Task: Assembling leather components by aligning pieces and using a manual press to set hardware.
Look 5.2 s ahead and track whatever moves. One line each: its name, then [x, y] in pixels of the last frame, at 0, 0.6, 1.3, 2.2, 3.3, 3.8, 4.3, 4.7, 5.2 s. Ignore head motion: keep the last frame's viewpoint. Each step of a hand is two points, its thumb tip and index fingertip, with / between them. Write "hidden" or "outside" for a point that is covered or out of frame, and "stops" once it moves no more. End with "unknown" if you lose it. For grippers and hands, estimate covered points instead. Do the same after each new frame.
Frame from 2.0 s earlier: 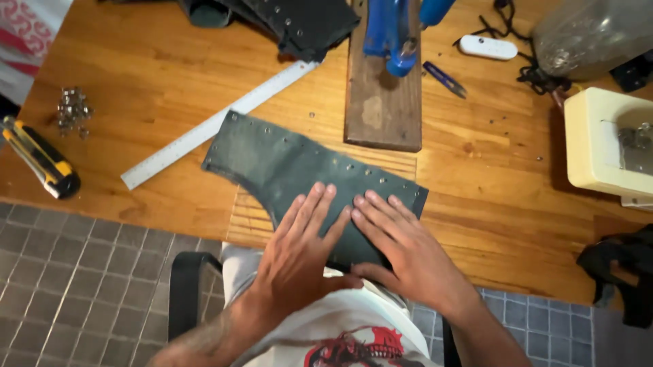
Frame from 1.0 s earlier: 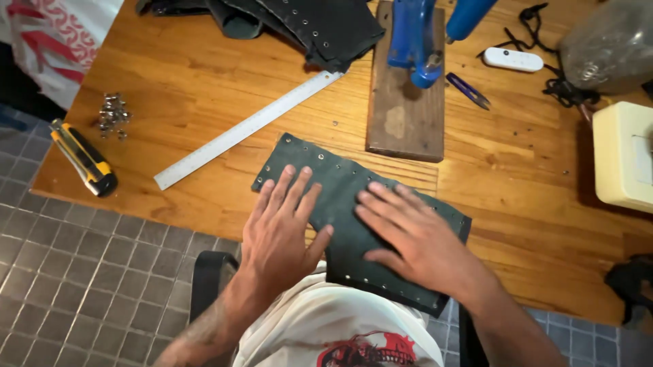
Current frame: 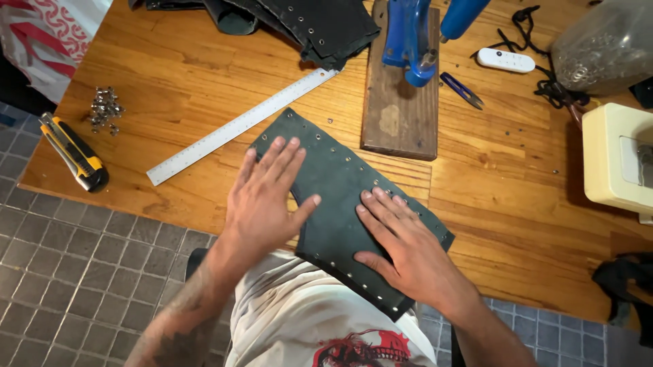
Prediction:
green leather panel with eyelets: [342, 202] [316, 184] [346, 185] [325, 181] stops
long black leather strip: hidden hidden hidden hidden outside outside outside [410, 161] [376, 197]
stack of black leather pieces: [304, 20] [304, 20] [304, 20] outside outside outside outside [309, 19] [309, 19]
left hand: [317, 198]/[303, 151] [307, 142]/[276, 82] [298, 121]/[302, 103] outside outside outside [284, 7]/outside [335, 184]/[327, 176] [265, 168]/[261, 174]
right hand: [356, 257]/[357, 208] [337, 295]/[331, 252] [437, 205]/[414, 196] [416, 218]/[385, 195] outside unknown

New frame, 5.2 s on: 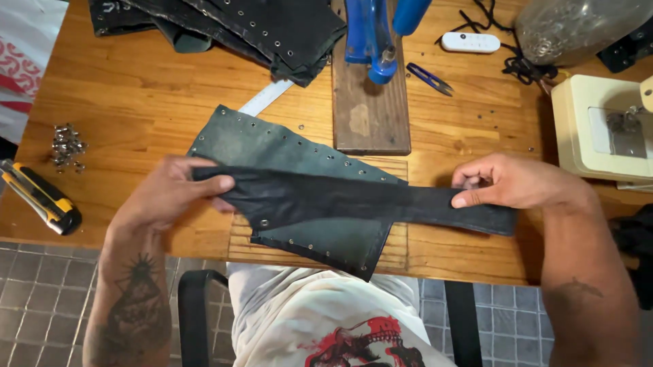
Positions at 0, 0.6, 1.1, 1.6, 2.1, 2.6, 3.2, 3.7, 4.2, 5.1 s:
long black leather strip: [352, 199] [336, 201] [343, 214] [350, 192] [299, 181] [309, 180] [363, 161] [357, 170] [357, 253] [276, 166]
left hand: [234, 186]/[232, 192] [160, 163]/[163, 174] [169, 158]/[169, 169] [153, 137]/[165, 150] [57, 150]/[75, 159] [62, 154]/[80, 155] [131, 121]/[144, 138] [94, 122]/[111, 128] [113, 116]/[145, 110] [80, 111]/[89, 134]
right hand: [455, 206]/[457, 206] [456, 205]/[449, 206] [464, 218]/[497, 223] [519, 230]/[524, 224] [510, 190]/[512, 178] [563, 167]/[543, 178] [593, 172]/[572, 183] [590, 168]/[576, 173] [569, 156]/[556, 143] [501, 167]/[500, 161]

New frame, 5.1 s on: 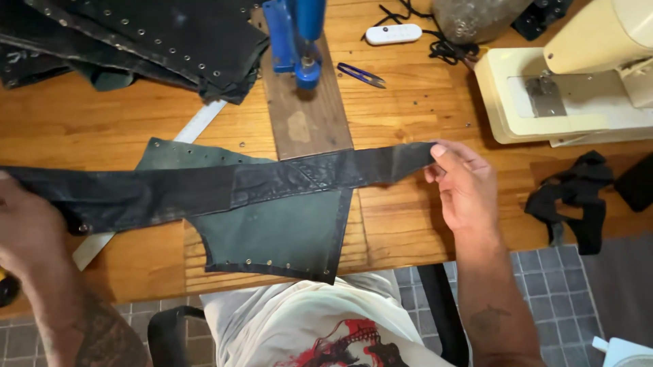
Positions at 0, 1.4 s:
long black leather strip: [219, 189] [157, 188]
left hand: outside/[17, 192] [254, 196]/[259, 179]
right hand: [435, 149]/[434, 144] [329, 202]/[324, 185]

